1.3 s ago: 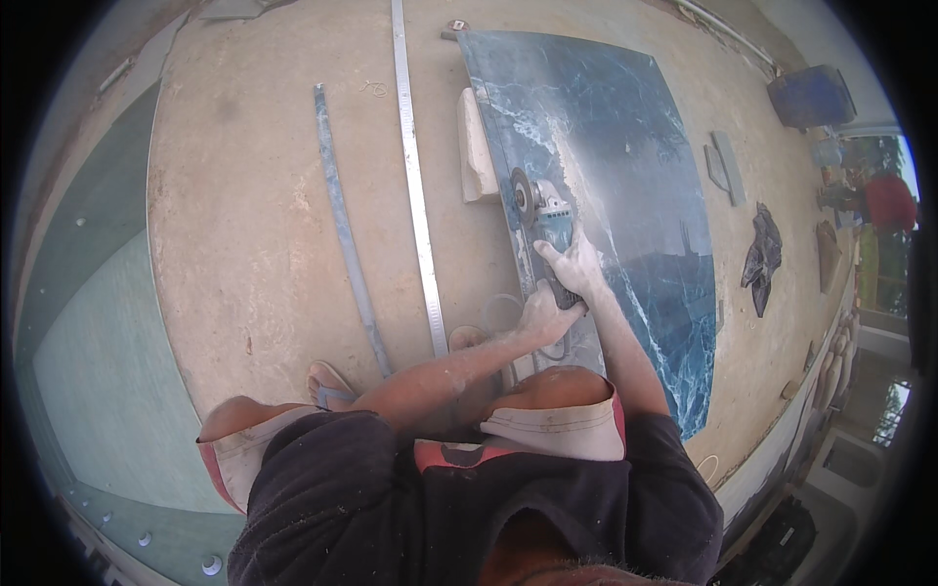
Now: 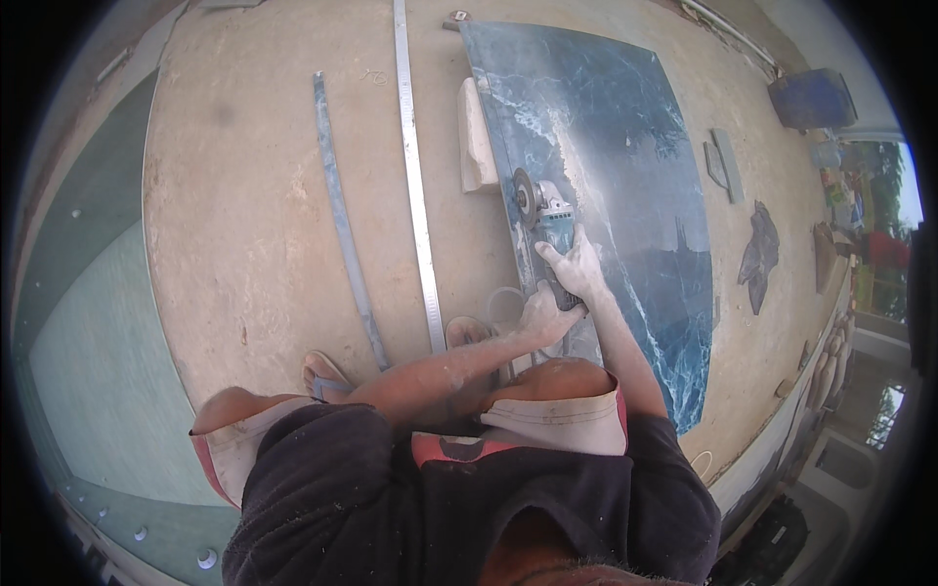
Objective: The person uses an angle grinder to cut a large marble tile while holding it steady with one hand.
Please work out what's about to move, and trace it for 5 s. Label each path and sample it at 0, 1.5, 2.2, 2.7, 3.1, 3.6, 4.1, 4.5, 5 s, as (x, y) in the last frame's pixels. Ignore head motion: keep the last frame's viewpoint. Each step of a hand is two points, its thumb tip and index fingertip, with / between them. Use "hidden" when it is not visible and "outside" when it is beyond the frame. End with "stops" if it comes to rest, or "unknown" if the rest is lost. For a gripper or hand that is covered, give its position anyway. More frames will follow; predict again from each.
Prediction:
teal angle grinder: (553, 229) (556, 237) (558, 241) (559, 244) (559, 248) (559, 250) (561, 255) (567, 252) (640, 209)
left hand: (588, 308)/(550, 291) (591, 318)/(553, 300) (590, 321)/(555, 305) (591, 326)/(555, 309) (591, 329)/(556, 312) (589, 332)/(556, 314) (591, 335)/(555, 317) (601, 332)/(566, 302) (670, 317)/(630, 270)
right hand: (542, 247)/(570, 229) (544, 256)/(572, 238) (545, 261)/(577, 239) (547, 264)/(575, 245) (546, 268)/(575, 245) (547, 271)/(575, 248) (548, 275)/(576, 252) (554, 271)/(583, 250) (625, 220)/(640, 208)

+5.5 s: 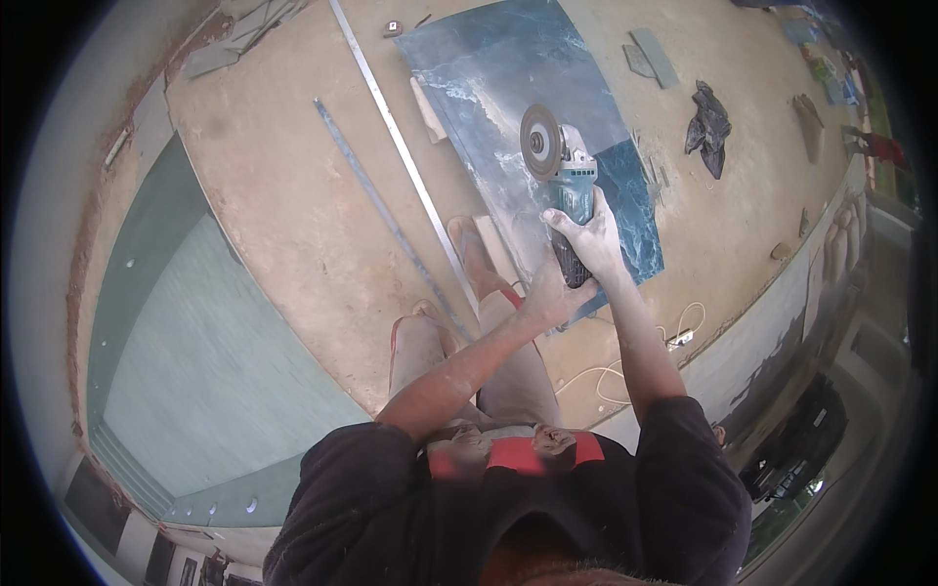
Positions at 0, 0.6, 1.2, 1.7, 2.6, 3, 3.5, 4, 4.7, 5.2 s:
teal angle grinder: (575, 190) (658, 326) (771, 343) (774, 352) (646, 335) (616, 344) (579, 339) (574, 338) stops
dark grinder power cord: (557, 328) (591, 430) (628, 384) (646, 436) (572, 326) (580, 361) (620, 343) stops
left hand: (598, 278)/(568, 239) (616, 402)/(611, 355) (593, 380)/(594, 373) (641, 441)/(634, 432) (549, 356)/(535, 345) (589, 386)/(582, 375) (585, 375)/(581, 355) stops
right hand: (547, 213)/(576, 189) (634, 347)/(649, 319) (757, 354)/(763, 333) (762, 358)/(771, 341) (635, 341)/(646, 325) (606, 354)/(616, 335) (575, 356)/(581, 338) stops

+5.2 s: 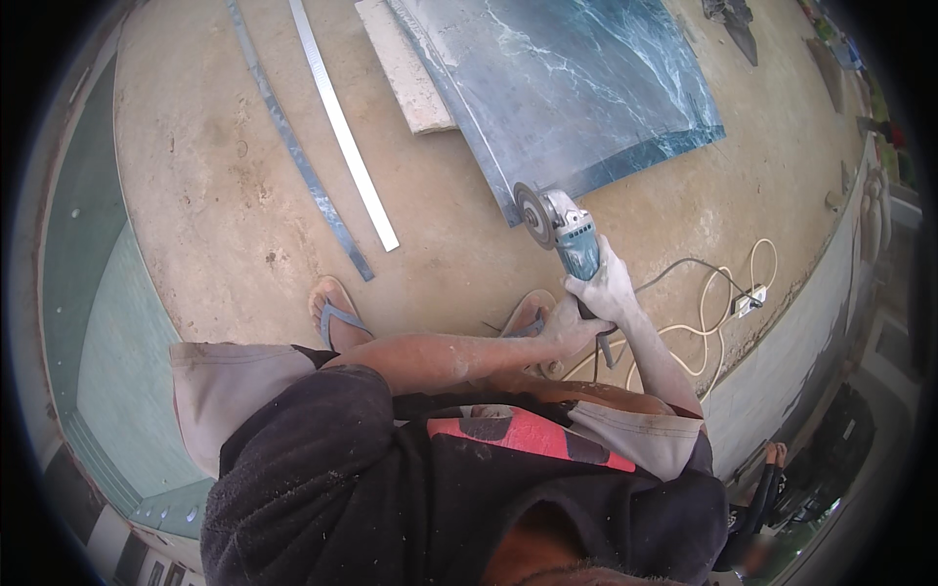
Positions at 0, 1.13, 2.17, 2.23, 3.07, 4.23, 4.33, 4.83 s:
left hand: (608, 323)/(595, 290) (612, 333)/(602, 299) (606, 321)/(596, 290) (605, 323)/(596, 292) (609, 328)/(595, 294) (608, 328)/(595, 290) (606, 324)/(592, 287) (606, 309)/(588, 270)

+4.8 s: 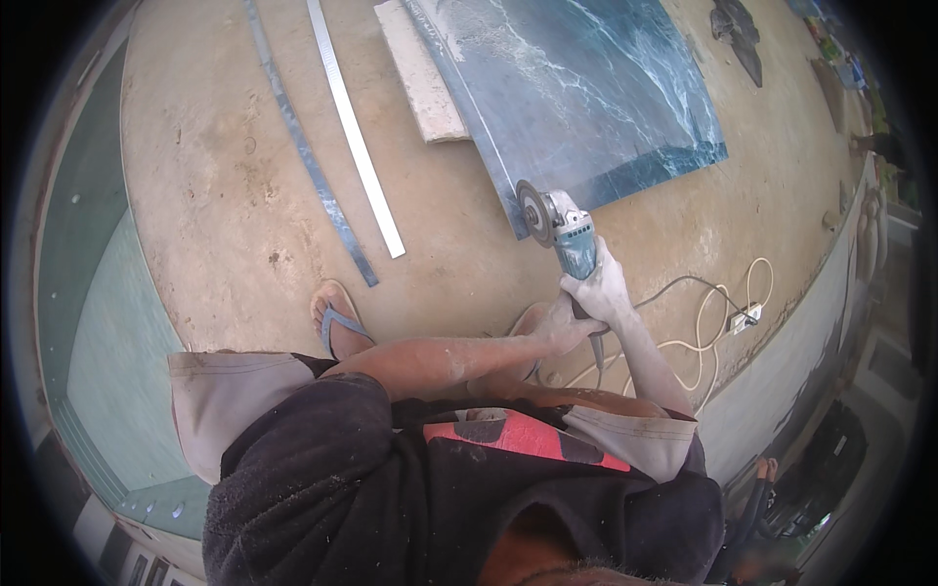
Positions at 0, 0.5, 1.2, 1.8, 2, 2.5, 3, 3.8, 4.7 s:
teal angle grinder: (573, 245) (571, 238) (572, 243) (569, 232) (568, 228) (568, 240) (568, 226) (566, 218) (561, 206)
left hand: (607, 323)/(590, 283) (604, 321)/(584, 274) (605, 325)/(586, 279) (604, 312)/(587, 271) (604, 309)/(586, 268) (604, 320)/(582, 274) (603, 305)/(587, 267) (603, 302)/(584, 257) (601, 290)/(577, 247)
right hand: (566, 277)/(584, 239) (566, 270)/(584, 234) (565, 274)/(583, 240) (564, 264)/(581, 231) (563, 260)/(581, 228) (562, 270)/(579, 234) (560, 257)/(578, 221) (559, 250)/(576, 216) (555, 239)/(573, 207)

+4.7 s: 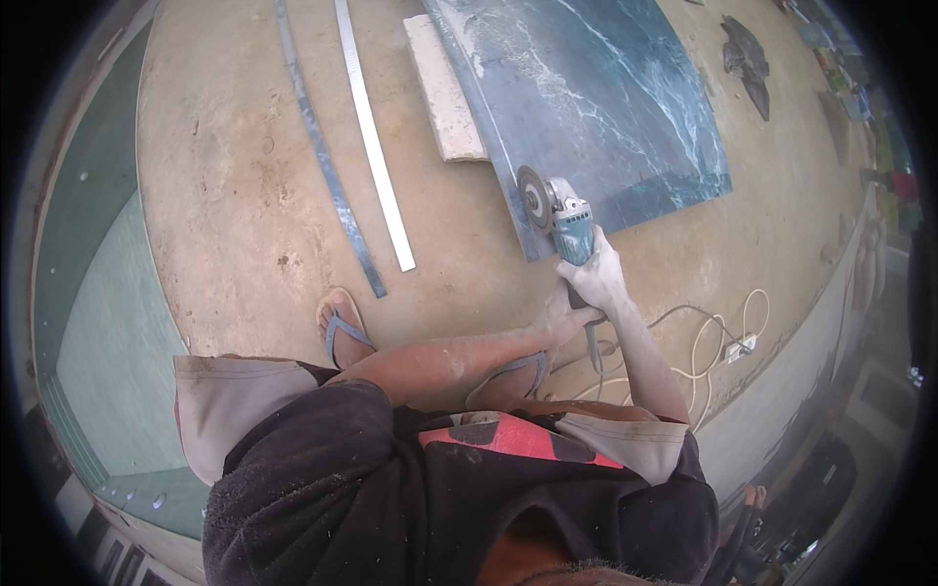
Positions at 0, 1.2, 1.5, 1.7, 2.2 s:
left hand: (603, 315)/(582, 272) (596, 306)/(582, 271) stops

